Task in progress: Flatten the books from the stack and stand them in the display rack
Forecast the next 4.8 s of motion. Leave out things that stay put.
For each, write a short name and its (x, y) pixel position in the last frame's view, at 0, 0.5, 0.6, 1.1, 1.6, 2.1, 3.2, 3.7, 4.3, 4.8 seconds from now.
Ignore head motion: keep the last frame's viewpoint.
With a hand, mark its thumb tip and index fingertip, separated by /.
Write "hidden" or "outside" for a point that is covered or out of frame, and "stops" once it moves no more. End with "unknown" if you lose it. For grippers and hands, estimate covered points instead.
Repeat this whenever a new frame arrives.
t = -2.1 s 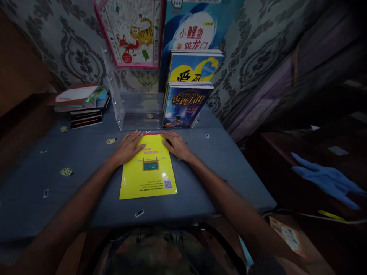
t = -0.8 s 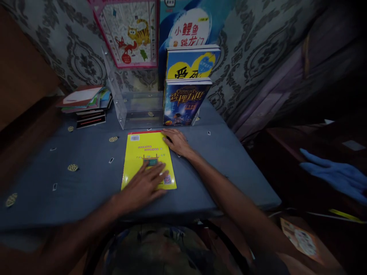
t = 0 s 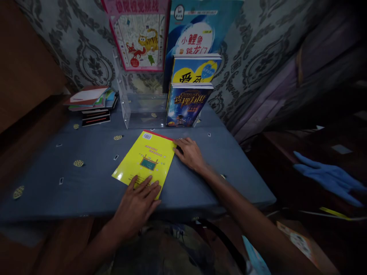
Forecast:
yellow workbook with red stripe: (146, 161) (151, 155) (152, 155) (153, 158) (155, 154) stops
left hand: (159, 200)/(163, 187) (139, 186)/(141, 177) (137, 181)/(138, 172) (136, 161)/(137, 155) (139, 151)/(141, 145) (141, 145)/(141, 138) stops
right hand: (174, 148)/(171, 144) (183, 175)/(179, 168) (182, 183)/(176, 175) (150, 219)/(143, 203) (126, 216)/(123, 203) (154, 139)/(150, 134) (161, 137)/(160, 130) (164, 145)/(161, 139) (173, 171)/(165, 165) (174, 176)/(166, 169)

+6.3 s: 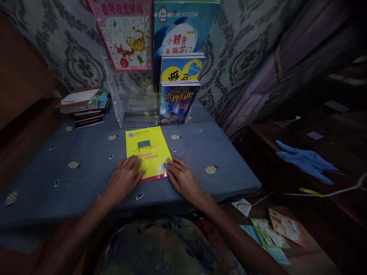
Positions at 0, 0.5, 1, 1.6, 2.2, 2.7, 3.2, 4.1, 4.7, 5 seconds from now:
yellow workbook with red stripe: (149, 152) (148, 156) (138, 157) (133, 155) (129, 157) (120, 145) (104, 69) outside outside outside
left hand: (143, 170)/(142, 162) (145, 166)/(142, 168) (147, 145)/(141, 159) (134, 150)/(137, 151) (118, 155)/(131, 152) (99, 142)/(113, 132) (75, 70)/(87, 71) outside outside outside
right hand: (167, 171)/(160, 165) (169, 177)/(163, 168) (133, 191)/(124, 176) (138, 158)/(138, 148) (139, 141)/(133, 149) (140, 135)/(136, 129) (125, 63)/(128, 63) outside outside outside

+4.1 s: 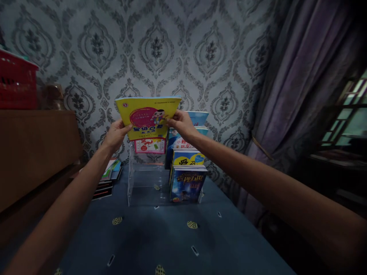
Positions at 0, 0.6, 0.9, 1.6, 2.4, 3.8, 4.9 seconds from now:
yellow workbook with red stripe: (147, 120) (147, 122) (149, 121) (148, 127) (149, 131) stops
reddish-brown book with white panel: (80, 172) (80, 172) (80, 172) (80, 172) (80, 172) (80, 172) (86, 185)
left hand: (137, 126)/(136, 119) (136, 126)/(136, 121) (138, 123)/(137, 119) (134, 127)/(132, 121) (136, 132)/(137, 129) unknown
right hand: (163, 120)/(163, 116) (161, 120)/(160, 114) (166, 107)/(165, 97) (162, 106)/(162, 107) (167, 109)/(163, 112) (104, 255)/(98, 252) (109, 250)/(101, 249)

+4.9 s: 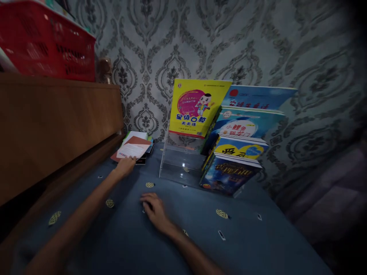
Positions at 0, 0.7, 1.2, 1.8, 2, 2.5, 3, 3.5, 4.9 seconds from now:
reddish-brown book with white panel: (132, 150) (123, 221) (167, 235) (186, 255) (195, 258) (206, 255) (202, 247) (210, 248) (220, 262)
left hand: (130, 163)/(134, 159) (135, 237)/(144, 226) outside/(190, 264) (156, 194)/(162, 190) (155, 193)/(160, 186) (150, 193)/(158, 178) (155, 193)/(161, 187) (173, 207)/(174, 192) (186, 254)/(199, 248)
right hand: (144, 204)/(138, 201) (165, 209)/(159, 205) (184, 215)/(177, 208) (183, 217)/(176, 208) (172, 212)/(165, 203) (158, 199)/(155, 191) (182, 203)/(177, 194) (190, 193)/(184, 185) (186, 200)/(179, 191)

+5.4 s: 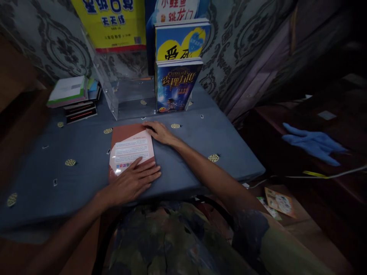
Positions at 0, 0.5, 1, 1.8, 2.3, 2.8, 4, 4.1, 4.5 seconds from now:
left hand: (150, 184)/(164, 173) (146, 181)/(154, 158) (122, 137)/(122, 126) (109, 170)/(118, 159) (104, 199)/(111, 184) (105, 199)/(113, 185) (122, 145)/(125, 139) (125, 140)/(126, 133) (141, 136)/(136, 125)
right hand: (147, 129)/(139, 124) (147, 131)/(139, 127) (146, 131)/(139, 127) (146, 131)/(139, 128) (145, 133)/(137, 129) (101, 212)/(101, 178) (149, 195)/(140, 175) stops

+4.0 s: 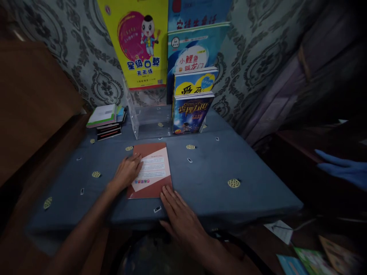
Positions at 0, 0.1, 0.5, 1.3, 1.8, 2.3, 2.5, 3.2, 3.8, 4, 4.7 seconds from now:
reddish-brown book with white panel: (150, 168) (150, 168) (150, 169) (152, 169) (151, 170) (151, 170) (151, 170) (151, 169) (151, 167) (151, 168) (152, 183)
left hand: (141, 162)/(144, 157) (144, 158)/(145, 151) (158, 155)/(154, 145) (158, 151)/(161, 146) (136, 149)/(139, 150) (138, 149)/(140, 151) (138, 150)/(140, 151) (162, 160)/(161, 147) (171, 182)/(177, 169) (172, 197)/(181, 182) (176, 231)/(187, 210)
right hand: (164, 217)/(157, 193) (163, 217)/(157, 193) (163, 218)/(159, 194) (163, 200)/(158, 194) (144, 158)/(139, 148) (144, 157)/(145, 146) (153, 155)/(154, 145) (161, 142)/(157, 140) (160, 144)/(156, 146) (159, 146)/(155, 147) (159, 168)/(156, 157)

